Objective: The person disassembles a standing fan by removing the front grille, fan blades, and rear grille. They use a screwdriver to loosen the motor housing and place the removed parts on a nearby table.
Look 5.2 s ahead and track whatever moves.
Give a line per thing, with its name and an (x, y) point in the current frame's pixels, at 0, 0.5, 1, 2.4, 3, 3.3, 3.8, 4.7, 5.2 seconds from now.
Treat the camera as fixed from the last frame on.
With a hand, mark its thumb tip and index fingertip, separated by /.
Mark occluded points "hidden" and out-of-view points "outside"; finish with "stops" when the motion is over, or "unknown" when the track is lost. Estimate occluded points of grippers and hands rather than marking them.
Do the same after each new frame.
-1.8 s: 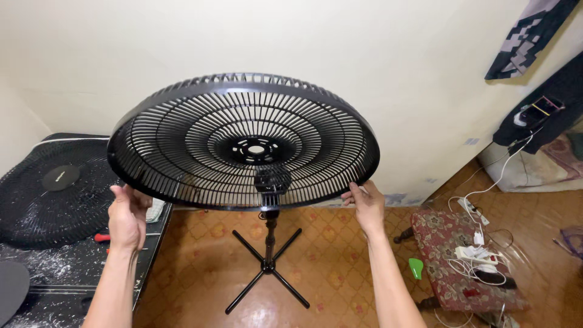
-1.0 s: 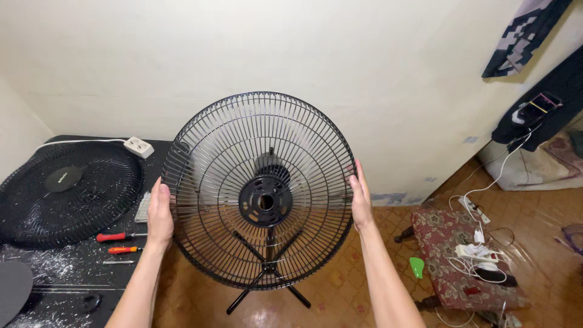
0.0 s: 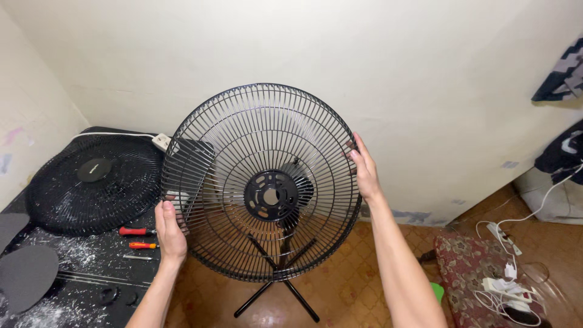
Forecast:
black rear fan grille with open hub: (271, 196) (209, 187) (41, 227) outside outside outside outside outside outside
black front fan grille with logo cap: (94, 180) (94, 180) (94, 180) (94, 180) (94, 180) (94, 180) (94, 180) (61, 165) (55, 170)
gray three-blade fan propeller: (14, 264) (14, 264) (14, 264) (14, 264) (14, 264) (14, 264) outside outside outside
left hand: (165, 204)/(175, 196) (89, 221)/(112, 225) outside outside outside outside outside outside outside
right hand: (354, 152)/(354, 133) (298, 130)/(302, 114) (182, 156)/(187, 130) outside outside outside (67, 250)/(71, 256) (108, 210)/(95, 194) (75, 219)/(90, 212)

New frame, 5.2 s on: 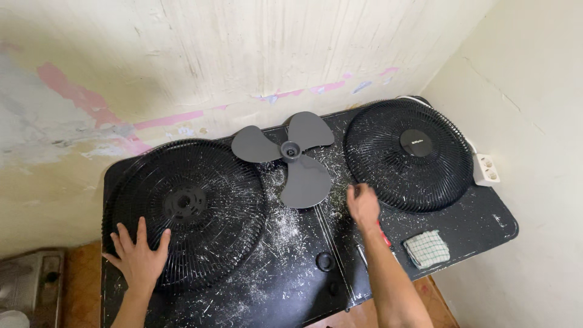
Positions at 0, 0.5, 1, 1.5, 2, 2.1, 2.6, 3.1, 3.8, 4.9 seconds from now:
black rear fan grille with open hub: (184, 203) (187, 202) (191, 206) (181, 207) (180, 209) (175, 214) (216, 237) hidden hidden hidden
gray three-blade fan propeller: (291, 151) (299, 153) (303, 158) (299, 156) (303, 164) (303, 164) (303, 164) (303, 164) hidden hidden
left hand: (167, 233)/(142, 218) (190, 231)/(175, 214) (195, 231)/(177, 213) (219, 211)/(200, 192) (223, 206)/(202, 185) (232, 202)/(216, 180) (409, 247)/(416, 239) outside outside outside
right hand: (350, 185)/(358, 186) (328, 196)/(324, 195) (332, 197)/(331, 193) (327, 199)/(330, 197) (336, 202)/(343, 200) (342, 205)/(347, 202) (502, 311)/(515, 288) outside outside outside

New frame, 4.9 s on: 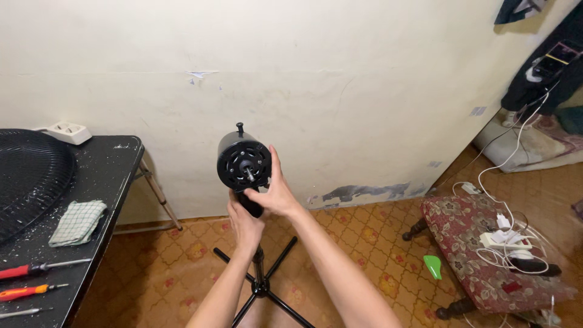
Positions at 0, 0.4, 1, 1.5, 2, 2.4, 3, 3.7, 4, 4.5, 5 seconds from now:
black fan stand with motor: (244, 162) (249, 158) (252, 158) (254, 158) (257, 161) (252, 158) (259, 162) (270, 158) (269, 162) (262, 143) (261, 144)
left hand: (267, 207)/(229, 188) (264, 200)/(241, 183) (259, 215)/(245, 186) (261, 217)/(242, 186) (256, 219)/(245, 186) (253, 216)/(250, 197) (239, 176)/(215, 147) (217, 156)/(241, 146) (233, 179)/(241, 166) (272, 214)/(249, 183) (279, 211)/(257, 180)
right hand: (246, 191)/(274, 143) (235, 187)/(282, 147) (259, 198)/(274, 168) (259, 201)/(260, 183) (246, 202)/(260, 185) (260, 205)/(260, 187) (273, 205)/(277, 189) (287, 197)/(294, 183) (284, 202)/(290, 186) (271, 195)/(276, 175) (264, 196)/(275, 168)

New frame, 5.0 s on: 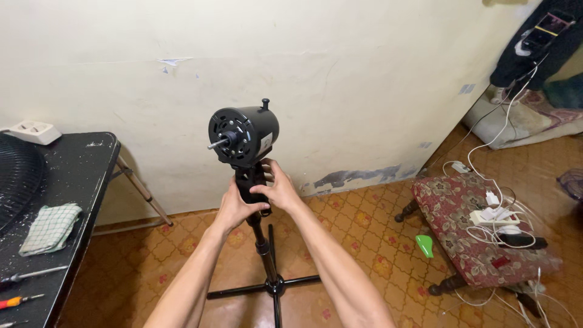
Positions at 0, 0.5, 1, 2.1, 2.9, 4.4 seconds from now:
black fan stand with motor: (243, 136) (254, 139) (257, 152) (252, 147) (250, 150) (254, 162)
left hand: (267, 205)/(242, 174) (246, 201)/(241, 166) (248, 209)/(234, 182) (257, 194)/(243, 178) (266, 198)/(236, 200) (272, 212)/(258, 190)
right hand: (251, 191)/(261, 161) (241, 187)/(260, 171) (277, 174)/(292, 149) (269, 126)/(266, 128) (282, 156)/(265, 153) (276, 180)/(271, 168)

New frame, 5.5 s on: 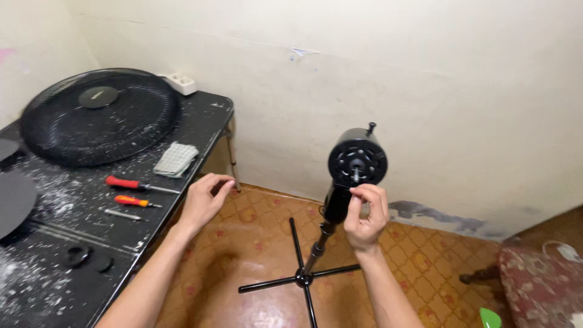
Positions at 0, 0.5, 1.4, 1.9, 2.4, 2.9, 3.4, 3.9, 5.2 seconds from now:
large red and black screwdriver: (137, 185) (145, 184) (188, 152) (339, 191) (368, 202) (388, 219) (401, 223) stops
left hand: (230, 184)/(229, 180) (130, 189)/(144, 178) (185, 157)/(189, 143) (338, 191)/(341, 175) (383, 175)/(384, 176) (350, 150)/(361, 136) (333, 150)/(346, 125) (348, 213)/(339, 191) (342, 206)/(333, 162)
right hand: (357, 195)/(355, 191) (329, 205)/(328, 201) (344, 214)/(341, 210) (339, 224)/(355, 200) (359, 229)/(359, 212) (399, 242)/(394, 210) (404, 233)/(397, 217) (407, 236)/(401, 221) (411, 244)/(412, 227)

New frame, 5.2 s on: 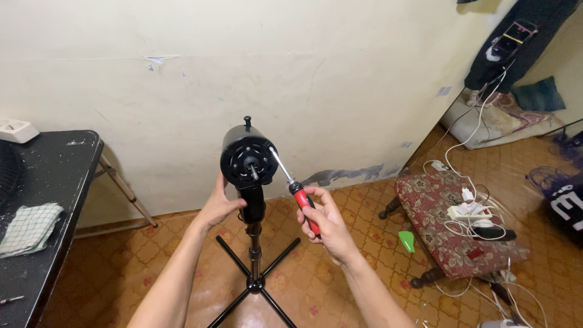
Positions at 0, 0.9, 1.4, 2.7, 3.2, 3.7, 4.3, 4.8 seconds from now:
black fan stand with motor: (249, 157) (222, 157) (225, 157) (230, 162) (231, 161) (232, 161) (223, 155) (227, 158)
large red and black screwdriver: (299, 193) (283, 198) (263, 175) (264, 173) (253, 167) (258, 169) (267, 209) (250, 206)
left hand: (247, 199)/(226, 161) (233, 203)/(219, 178) (206, 127)/(227, 124) (208, 135)/(234, 140) (215, 141)/(237, 138) (230, 161)/(236, 138) (220, 179)/(206, 133) (228, 177)/(210, 138)
right hand: (306, 208)/(304, 192) (291, 212)/(288, 195) (274, 181)/(268, 172) (272, 178)/(271, 174) (266, 183)/(257, 167) (266, 176)/(271, 171) (273, 214)/(263, 194) (258, 211)/(248, 192)

